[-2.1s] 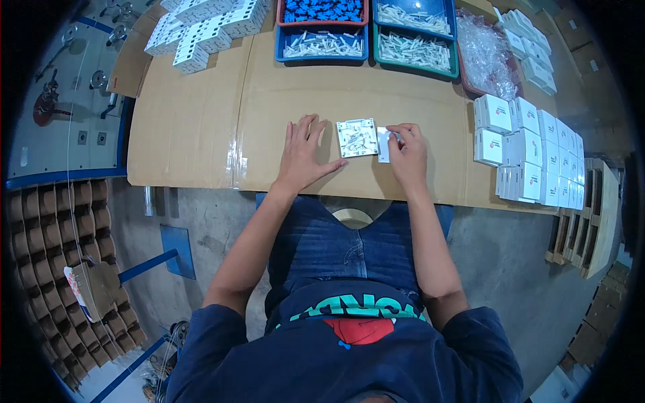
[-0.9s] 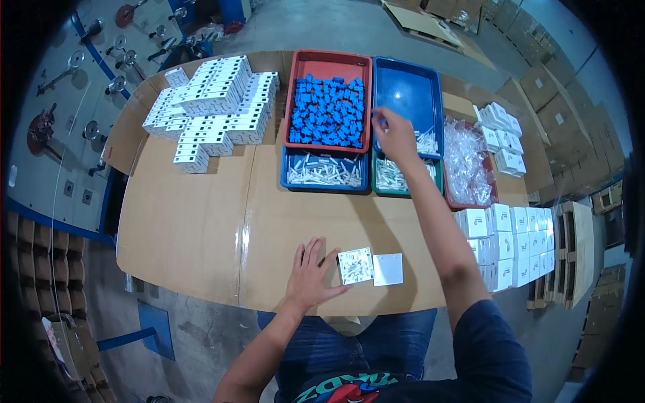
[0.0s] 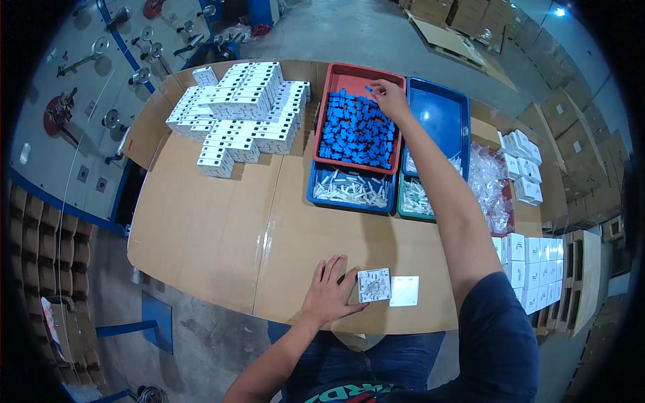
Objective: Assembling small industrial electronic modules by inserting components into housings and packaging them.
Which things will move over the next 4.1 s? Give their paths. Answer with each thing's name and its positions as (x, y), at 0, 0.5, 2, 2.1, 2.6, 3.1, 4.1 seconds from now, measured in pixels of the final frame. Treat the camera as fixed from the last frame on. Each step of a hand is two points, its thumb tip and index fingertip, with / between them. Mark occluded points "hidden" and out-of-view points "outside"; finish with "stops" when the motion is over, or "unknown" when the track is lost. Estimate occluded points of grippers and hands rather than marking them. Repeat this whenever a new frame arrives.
small blue connector: (369, 89) (409, 149) (370, 273) (367, 273) (361, 275) stops
right hand: (373, 92)/(370, 84) (418, 158)/(406, 139) (369, 279)/(371, 263) (367, 280)/(368, 264) (363, 279)/(361, 267) stops

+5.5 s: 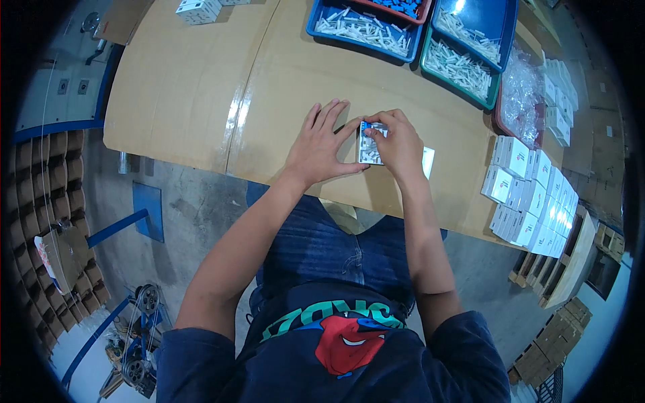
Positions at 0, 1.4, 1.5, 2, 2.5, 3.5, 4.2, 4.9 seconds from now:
white square module housing base: (375, 144) (375, 144) (375, 144) (375, 144) (365, 166) (387, 201) (390, 207) (397, 192)
white square housing lid with logo: (426, 162) (426, 162) (426, 162) (413, 160) (458, 200) (422, 238) (410, 226) (404, 211)
small blue connector: (367, 128) (366, 131) (366, 131) (366, 131) (346, 148) (393, 179) hidden hidden
left hand: (365, 165)/(361, 117) (365, 165)/(360, 119) (366, 165)/(360, 117) (362, 162)/(358, 114) (351, 180)/(349, 129) (371, 175)/(408, 170) (375, 179)/(407, 177) (392, 205)/(394, 178)
right hand: (371, 130)/(371, 122) (371, 145)/(379, 124) (403, 146)/(409, 129) (414, 164)/(431, 166) (470, 193)/(458, 167) (384, 231)/(424, 175) (375, 237)/(409, 178) (398, 223)/(431, 182)

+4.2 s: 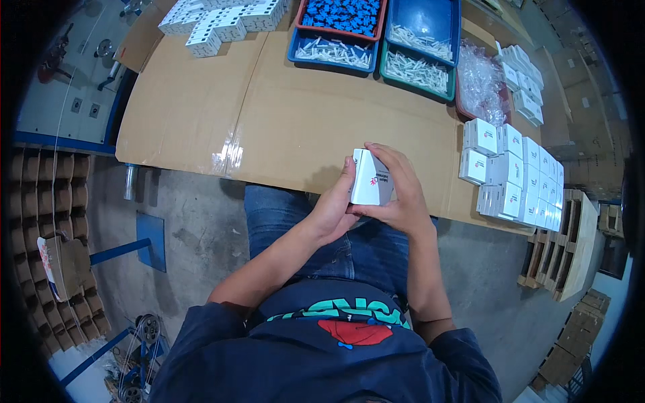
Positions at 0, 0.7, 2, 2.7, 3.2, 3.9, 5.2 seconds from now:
white square module housing base: (361, 177) (367, 167) (377, 179) (380, 178) (380, 179) (381, 178) (377, 171)
left hand: (345, 156)/(377, 159) (364, 177)/(365, 160) (364, 203)/(370, 180) (366, 194)/(367, 166) (363, 191)/(367, 166) (371, 188)/(365, 157) (360, 176)/(362, 160)
right hand: (353, 209)/(371, 147) (370, 188)/(393, 150) (395, 189)/(387, 168) (390, 196)/(392, 170) (385, 199)/(390, 171) (390, 193)/(391, 171) (381, 182)/(389, 154)

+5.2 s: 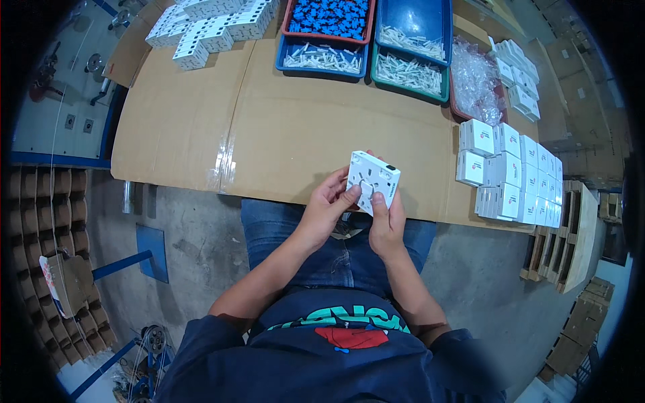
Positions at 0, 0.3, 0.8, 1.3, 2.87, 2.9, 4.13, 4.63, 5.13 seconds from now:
white square module housing base: (372, 182) (360, 177) (354, 175) (293, 113) (220, 48) (220, 48) (212, 48) stops
left hand: (355, 187)/(357, 170) (348, 183)/(344, 167) (293, 155)/(294, 157) (247, 133)/(237, 123) (251, 135)/(239, 125) stops
right hand: (376, 193)/(383, 164) (374, 186)/(378, 167) (364, 186)/(364, 180) (313, 122)/(316, 113) (234, 51)/(242, 44) (234, 51)/(242, 44) (215, 66)/(222, 62) (206, 66)/(217, 62) (205, 66)/(216, 62)

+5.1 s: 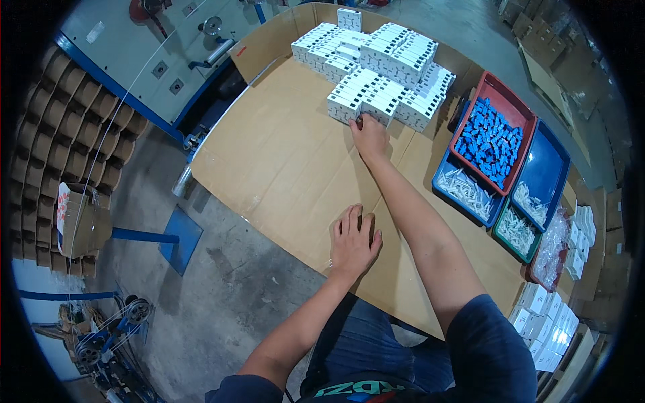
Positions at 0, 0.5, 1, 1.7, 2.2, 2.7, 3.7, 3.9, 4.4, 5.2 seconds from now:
white lidded module housing with logo: (522, 320) (522, 320) (522, 320) (522, 320) (522, 320) (512, 329) (455, 330) (461, 326) (461, 322) (473, 343)
left hand: (377, 233)/(370, 214) (375, 233)/(367, 215) (370, 224)/(363, 207) (389, 299)/(383, 303) (423, 340)/(417, 339) (433, 313)/(431, 323) (443, 296)/(456, 307) (443, 299)/(455, 306) (448, 295)/(454, 299) (464, 320)/(465, 320)
right hand: (350, 121)/(361, 122) (372, 161)/(374, 157) (435, 295)/(437, 287) (488, 313)/(497, 307) (498, 322)/(512, 318) (494, 325)/(509, 327) (435, 337)/(459, 321) (442, 333)/(461, 320) (450, 330)/(471, 312) (456, 354)/(468, 317)

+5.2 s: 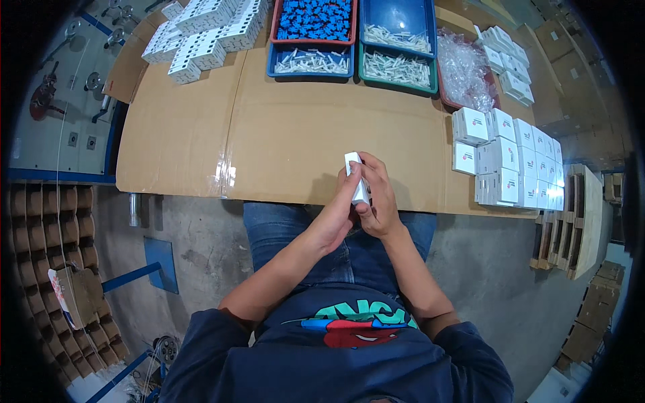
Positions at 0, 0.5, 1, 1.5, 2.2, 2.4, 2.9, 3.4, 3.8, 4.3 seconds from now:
white lidded module housing with logo: (357, 178) (356, 177) (357, 176) (355, 175) (352, 174) (349, 172) (342, 180) (350, 178) stops
left hand: (349, 165)/(369, 172) (349, 172)/(363, 166) (349, 174)/(366, 170) (353, 175)/(361, 163) (352, 174)/(360, 163) (345, 172)/(356, 163) (326, 156)/(356, 170) (340, 168)/(361, 167) (344, 175)/(362, 171) (344, 177)/(363, 176)
right hand: (356, 205)/(354, 160) (356, 207)/(353, 162) (357, 204)/(353, 162) (362, 199)/(354, 162) (363, 195)/(352, 162) (360, 194)/(351, 159) (341, 209)/(348, 149) (343, 206)/(343, 160) (349, 202)/(346, 165) (354, 200)/(348, 167)

